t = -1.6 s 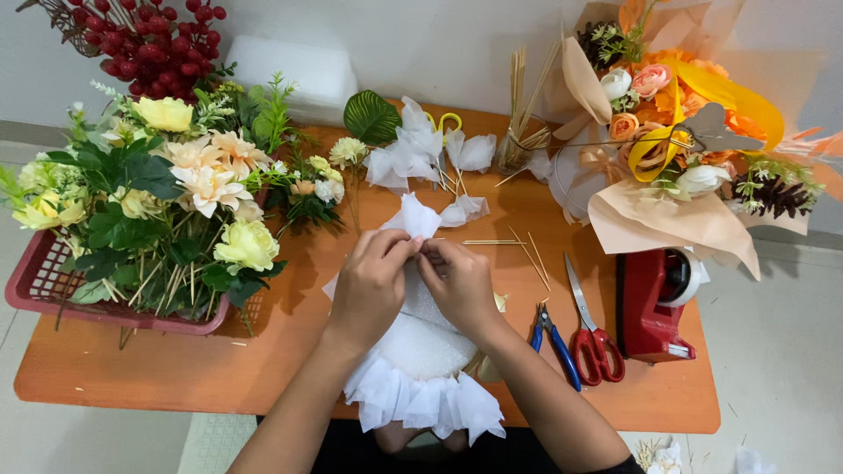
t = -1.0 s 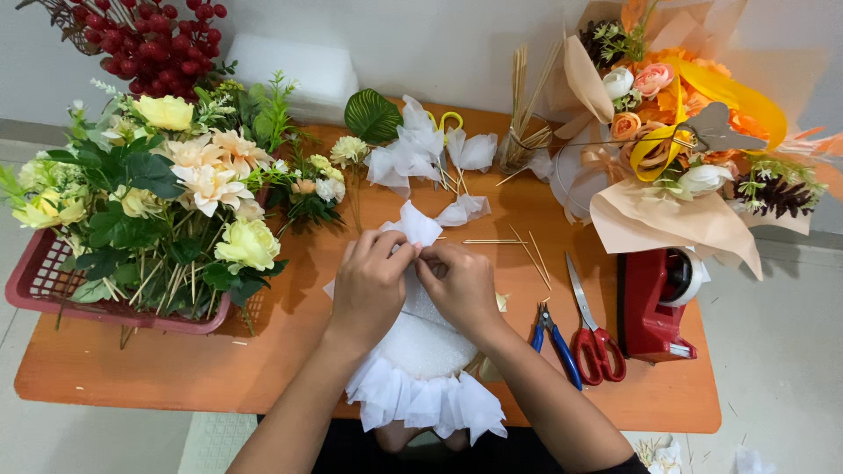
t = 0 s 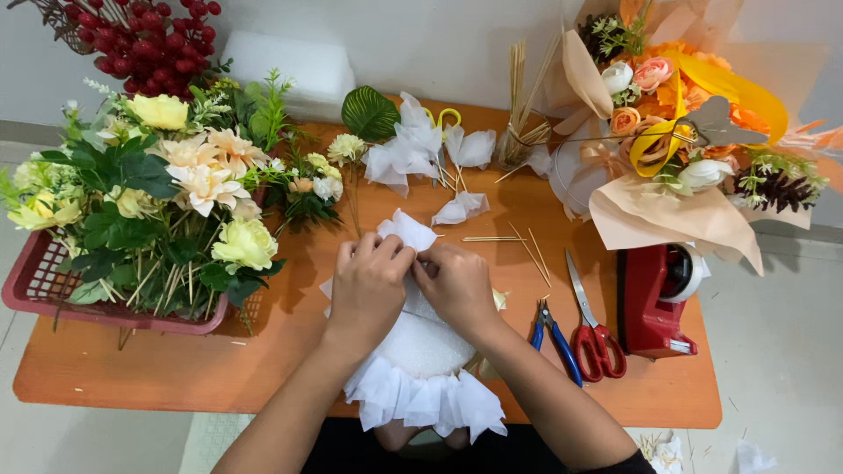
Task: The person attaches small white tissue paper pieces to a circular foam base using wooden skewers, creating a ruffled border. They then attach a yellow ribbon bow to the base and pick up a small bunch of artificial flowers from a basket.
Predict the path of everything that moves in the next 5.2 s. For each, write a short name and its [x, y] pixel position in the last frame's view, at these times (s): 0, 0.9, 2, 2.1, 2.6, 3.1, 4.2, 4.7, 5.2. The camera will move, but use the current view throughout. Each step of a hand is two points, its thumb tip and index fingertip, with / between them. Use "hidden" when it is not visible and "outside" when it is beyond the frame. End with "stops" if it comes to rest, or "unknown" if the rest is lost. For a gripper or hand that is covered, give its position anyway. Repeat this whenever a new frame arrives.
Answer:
white tissue piece on skewer: hidden hidden [469, 147] [468, 146] [473, 145] [422, 209] [417, 225] stops
left hand: [399, 258]/[406, 266] [399, 271]/[408, 245] [395, 286]/[406, 245] [393, 284]/[406, 245] [397, 283]/[406, 246] [395, 246]/[391, 218] [398, 237]/[413, 234] [409, 235]/[414, 229] [406, 238]/[408, 234]
right hand: [414, 264]/[417, 259] [465, 284]/[449, 257] [437, 169]/[440, 165] [440, 167]/[439, 166] [455, 194]/[464, 193] [416, 262]/[421, 249] [408, 262]/[411, 247] [412, 257]/[414, 241] [408, 255]/[407, 248]

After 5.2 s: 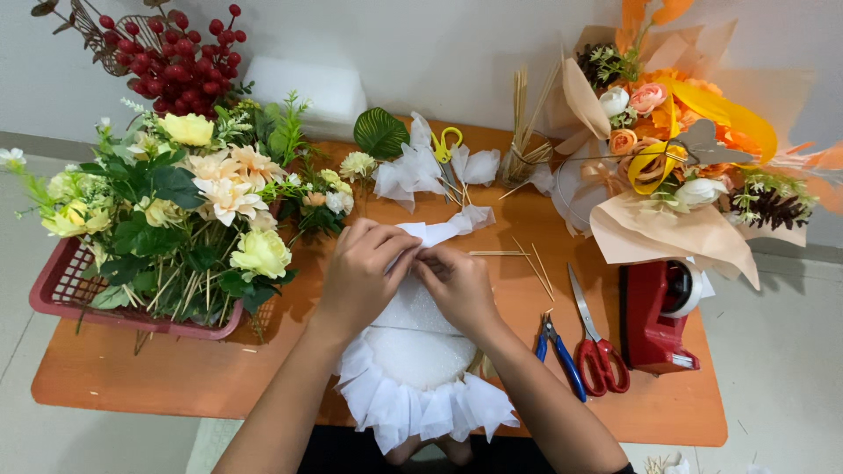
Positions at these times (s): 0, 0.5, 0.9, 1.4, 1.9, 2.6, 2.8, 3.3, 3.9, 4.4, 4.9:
left hand: [414, 248]/[416, 243] [411, 249]/[416, 246] [412, 251]/[415, 248] [413, 251]/[413, 250] [410, 252]/[410, 252] [412, 249]/[415, 248] [412, 251]/[412, 250] [411, 252]/[412, 251] [398, 258]/[414, 253] [390, 264]/[411, 260] [390, 265]/[411, 259]
right hand: [416, 265]/[415, 257] [416, 266]/[414, 260] [419, 264]/[416, 260] [419, 262]/[415, 260] [414, 265]/[416, 261] [417, 262]/[416, 261] [416, 263]/[417, 262] [414, 265]/[415, 263] [414, 268]/[415, 270] stops

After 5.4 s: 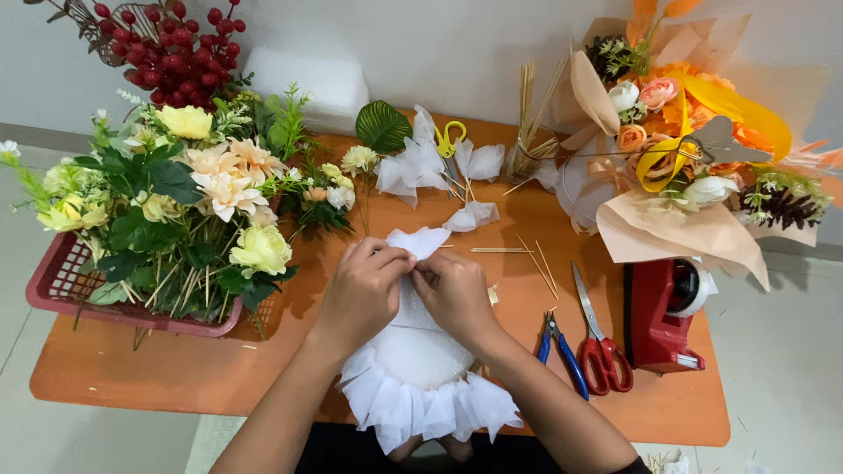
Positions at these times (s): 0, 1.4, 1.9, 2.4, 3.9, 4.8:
white tissue piece on skewer: [419, 244] [415, 248] [414, 249] [407, 265] [391, 256] [391, 256]
white tissue piece on skewer: hidden hidden hidden [427, 158] [427, 158] [453, 147]
left hand: [394, 267]/[410, 271] [396, 267]/[407, 276] [400, 271]/[406, 278] [392, 272]/[406, 275] [319, 284]/[334, 270] [322, 278]/[341, 273]
right hand: [414, 273]/[415, 272] [413, 276]/[415, 273] [408, 276]/[414, 275] [416, 277]/[417, 277] [473, 195]/[466, 190] [473, 173]/[469, 165]

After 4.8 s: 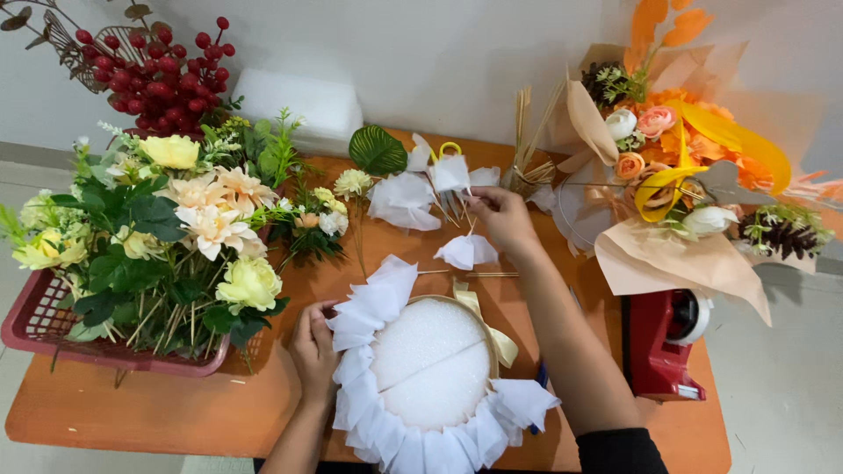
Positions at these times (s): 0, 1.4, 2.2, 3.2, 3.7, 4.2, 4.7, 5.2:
round foam base with white ruffled border: [429, 363] [433, 397] [433, 373] [443, 392] stops
white tissue piece on skewer: [449, 175] [440, 308] [457, 276] [413, 304] [419, 309] [396, 299] [388, 291] [395, 302]
left hand: [315, 313]/[335, 307] [423, 328]/[424, 323] [399, 330]/[416, 303] [397, 351]/[404, 331] [380, 317]/[416, 300] [387, 307]/[400, 309] [387, 309]/[399, 313] [410, 324]/[411, 313]
right hand: [470, 200]/[466, 192] [447, 335]/[449, 318] [481, 306]/[479, 289] [409, 338]/[407, 331] [407, 343]/[406, 327] [411, 344]/[408, 327] [409, 340]/[409, 326] [414, 329]/[410, 318]

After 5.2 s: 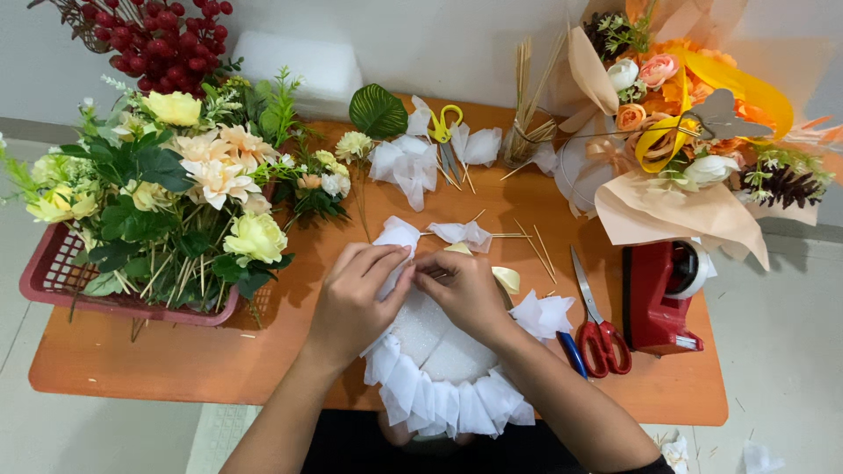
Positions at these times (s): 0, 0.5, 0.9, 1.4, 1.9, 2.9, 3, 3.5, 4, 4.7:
white tissue piece on skewer: [395, 246] [394, 246] [394, 246] [390, 246] [389, 252] [390, 259] [390, 259] [397, 269] stops
left hand: [410, 265]/[411, 254] [404, 260]/[407, 259] [407, 263]/[407, 263] [398, 265]/[405, 266] [381, 279]/[404, 268] [382, 285]/[404, 275] [380, 288]/[405, 279] [384, 293]/[405, 289] [402, 291]/[405, 293] [407, 294]/[419, 258]
right hand: [416, 278]/[411, 267] [413, 280]/[409, 269] [414, 282]/[409, 271] [415, 288]/[412, 281] [409, 287]/[411, 282] [410, 283]/[410, 279] [411, 286]/[411, 281] [413, 293]/[413, 287] [418, 293]/[416, 290] [454, 185]/[455, 176]

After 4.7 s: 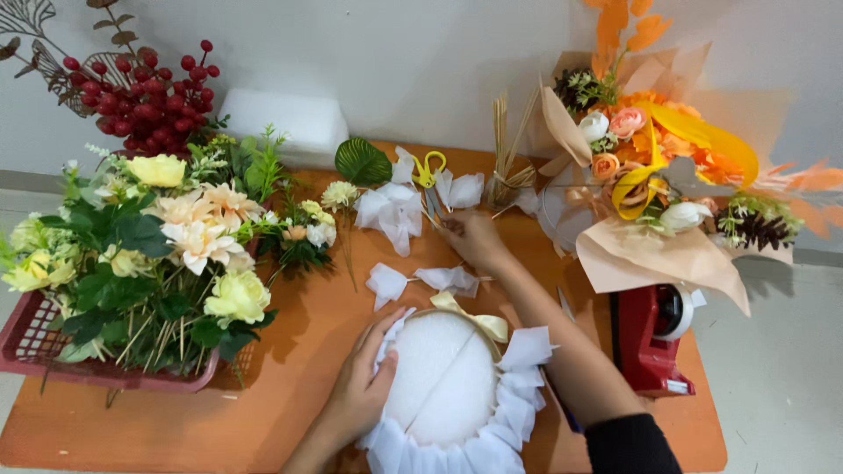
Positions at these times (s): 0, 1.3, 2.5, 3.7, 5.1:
white tissue piece on skewer: [386, 207] [403, 256] [372, 295] [379, 294] [381, 293]
left hand: [392, 352]/[404, 313] [382, 360]/[356, 316] [381, 318]/[384, 313] [377, 316]/[383, 322] [370, 321]/[379, 336]
right hand: [438, 231]/[439, 221] [446, 302]/[444, 290] [390, 327]/[388, 316] [398, 326]/[393, 320] [395, 334]/[396, 326]

